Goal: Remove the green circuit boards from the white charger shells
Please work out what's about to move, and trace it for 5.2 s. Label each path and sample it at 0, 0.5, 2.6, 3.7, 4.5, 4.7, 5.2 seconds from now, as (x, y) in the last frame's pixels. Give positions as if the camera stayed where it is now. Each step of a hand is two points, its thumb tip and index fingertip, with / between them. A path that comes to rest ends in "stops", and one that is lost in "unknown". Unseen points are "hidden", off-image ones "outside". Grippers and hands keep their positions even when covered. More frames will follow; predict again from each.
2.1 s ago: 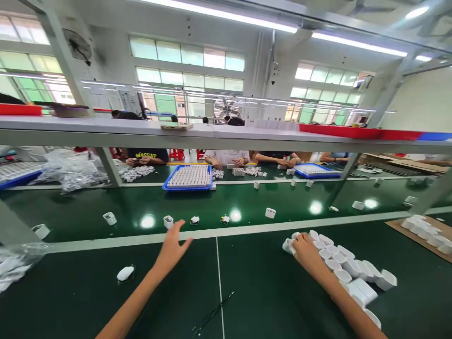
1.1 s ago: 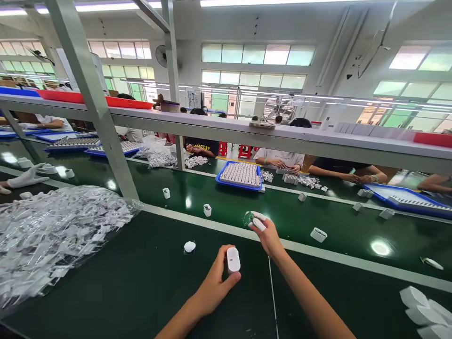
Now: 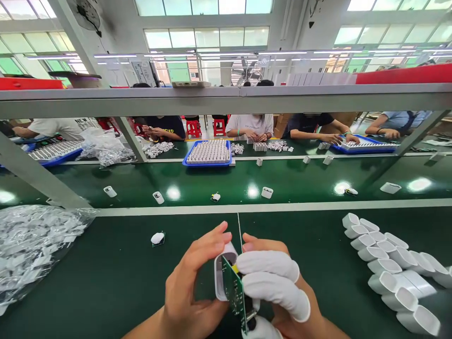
white charger shell: (225, 272) (224, 273) (179, 260) (226, 261) (210, 244) (208, 243) (201, 260)
green circuit board: (234, 292) (227, 293) (200, 254) (230, 264) (215, 245) (215, 243) (208, 260)
black tweezers: (238, 283) (238, 283) (238, 283) (238, 283) (238, 283) (234, 279) (244, 261)
left hand: (230, 276)/(225, 247) (232, 281)/(227, 250) (203, 250)/(180, 239) (232, 265)/(218, 239) (219, 240)/(216, 225) (219, 241)/(217, 230) (207, 245)/(203, 237)
right hand: (242, 327)/(240, 281) (233, 322)/(229, 292) unknown

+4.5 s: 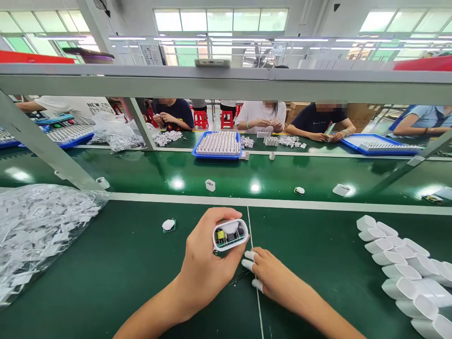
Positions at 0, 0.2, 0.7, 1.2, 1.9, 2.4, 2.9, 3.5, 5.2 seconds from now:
white charger shell: hidden hidden hidden (236, 253) (238, 245) (236, 254) (240, 262) (237, 255) hidden
black tweezers: (246, 273) (241, 270) hidden hidden (281, 239) (271, 255) (281, 263) (293, 263) (258, 261)
left hand: (238, 231)/(238, 216) (240, 232)/(239, 221) (228, 236)/(228, 227) (223, 230)/(232, 228) (228, 246)/(239, 231) (236, 270)/(247, 258) (237, 273)/(251, 268) (230, 259)/(247, 251) unknown

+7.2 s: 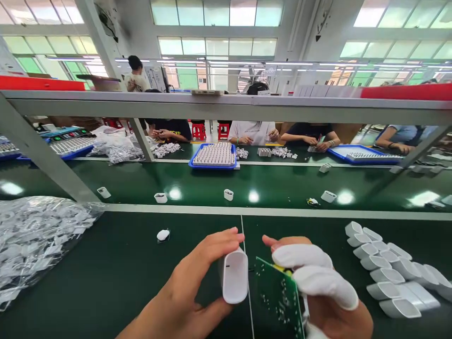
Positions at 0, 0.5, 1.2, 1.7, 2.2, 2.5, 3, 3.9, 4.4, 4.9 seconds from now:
green circuit board: (280, 299) (240, 304) (233, 279) (235, 257) (227, 255) (225, 260) (229, 253) (215, 249) (222, 273) (223, 274)
white charger shell: (235, 276) (235, 269) (231, 264) (238, 250) (228, 250) (224, 254) (227, 248) (210, 246) (218, 270) (221, 272)
left hand: (223, 284)/(239, 246) (236, 282)/(240, 242) (231, 274)/(237, 236) (234, 256)/(240, 231) (242, 254)/(225, 234) (230, 245)/(219, 246) (235, 246)/(221, 243) (232, 246)/(218, 233) (236, 265)/(225, 249) (234, 268)/(218, 244)
right hand: (314, 332)/(291, 290) (246, 293)/(239, 272) (239, 294)/(241, 275) (232, 269)/(235, 219) (224, 274)/(235, 233) (229, 264)/(225, 249) (229, 260)/(223, 244) (257, 257)/(248, 260) (284, 302)/(277, 295) (294, 320)/(282, 288)

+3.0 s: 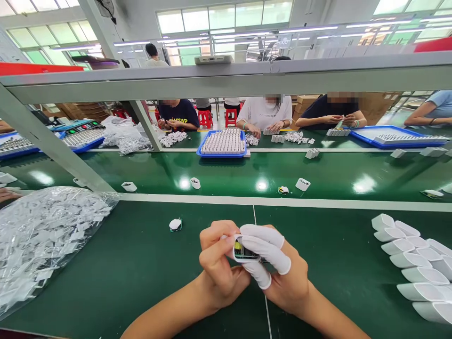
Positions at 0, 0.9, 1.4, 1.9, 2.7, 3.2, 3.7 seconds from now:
green circuit board: (245, 250) (228, 247) (240, 278) (243, 280) (253, 296) (243, 249) (256, 257)
white charger shell: (245, 249) (229, 247) (240, 278) (243, 279) (252, 294) (242, 249) (254, 255)
black tweezers: hidden hidden (297, 280) (297, 282) (298, 296) (268, 254) hidden
left hand: (252, 243)/(238, 243) (250, 244)/(234, 230) (256, 266)/(246, 253) (253, 268)/(237, 249) (260, 276)/(250, 267) (254, 244)/(232, 224) (248, 250)/(257, 239)
right hand: (247, 259)/(240, 243) (272, 250)/(262, 252) (314, 309)/(307, 303) outside/(317, 301) (339, 318)/(313, 297) (276, 254)/(265, 245) (253, 261)/(257, 241)

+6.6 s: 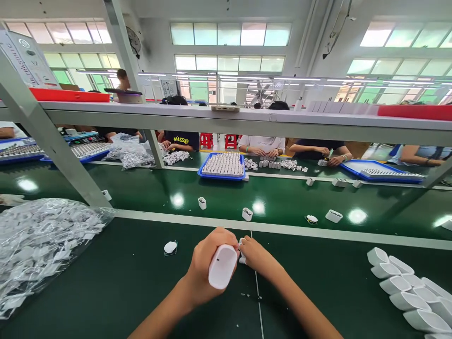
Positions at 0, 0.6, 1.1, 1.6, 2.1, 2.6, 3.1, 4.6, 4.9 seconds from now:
green circuit board: (242, 249) (259, 225) (257, 313) (252, 306) (248, 300) (247, 254) (247, 251) (211, 206) (211, 206)
white charger shell: (222, 266) (231, 263) (229, 286) (234, 289) (233, 287) (243, 254) (242, 249) (211, 209) (211, 209)
white charger shell: hidden hidden hidden hidden hidden hidden hidden (345, 324) (245, 248)
left hand: (236, 253)/(239, 246) (241, 271)/(241, 238) (251, 289)/(256, 251) (255, 290)/(259, 251) (251, 284)/(259, 250) (249, 255)/(255, 234) (241, 248)/(253, 235) (250, 243)/(247, 226) (245, 268)/(251, 246)
right hand: (235, 257)/(236, 253) (251, 233)/(249, 224) (264, 337)/(276, 293) (268, 327)/(265, 283) (257, 311)/(266, 277) (249, 266)/(248, 230) (248, 250)/(242, 247) (350, 322)/(348, 317) (238, 252)/(241, 247)

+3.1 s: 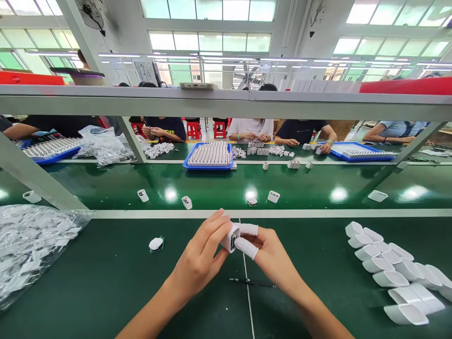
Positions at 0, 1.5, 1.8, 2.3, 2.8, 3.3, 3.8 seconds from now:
green circuit board: (234, 238) (200, 198) stops
white charger shell: (231, 236) (200, 200) stops
green circuit board: (252, 201) (252, 201) (252, 201) (214, 202) (229, 242) (233, 245) (231, 245)
white charger shell: hidden (324, 291) (231, 236) (160, 203) (169, 210) (188, 215) (196, 216)
left hand: (223, 238)/(233, 225) (236, 231)/(234, 214) (230, 255)/(237, 233) (167, 204)/(168, 202) (178, 210)/(177, 204) (195, 217)/(193, 205) (204, 222)/(199, 204)
right hand: (228, 240)/(223, 237) (328, 289)/(326, 285) (223, 241)/(227, 236) (208, 201)/(210, 196) (227, 243)/(225, 232) (240, 250)/(230, 234) (228, 250)/(228, 245)

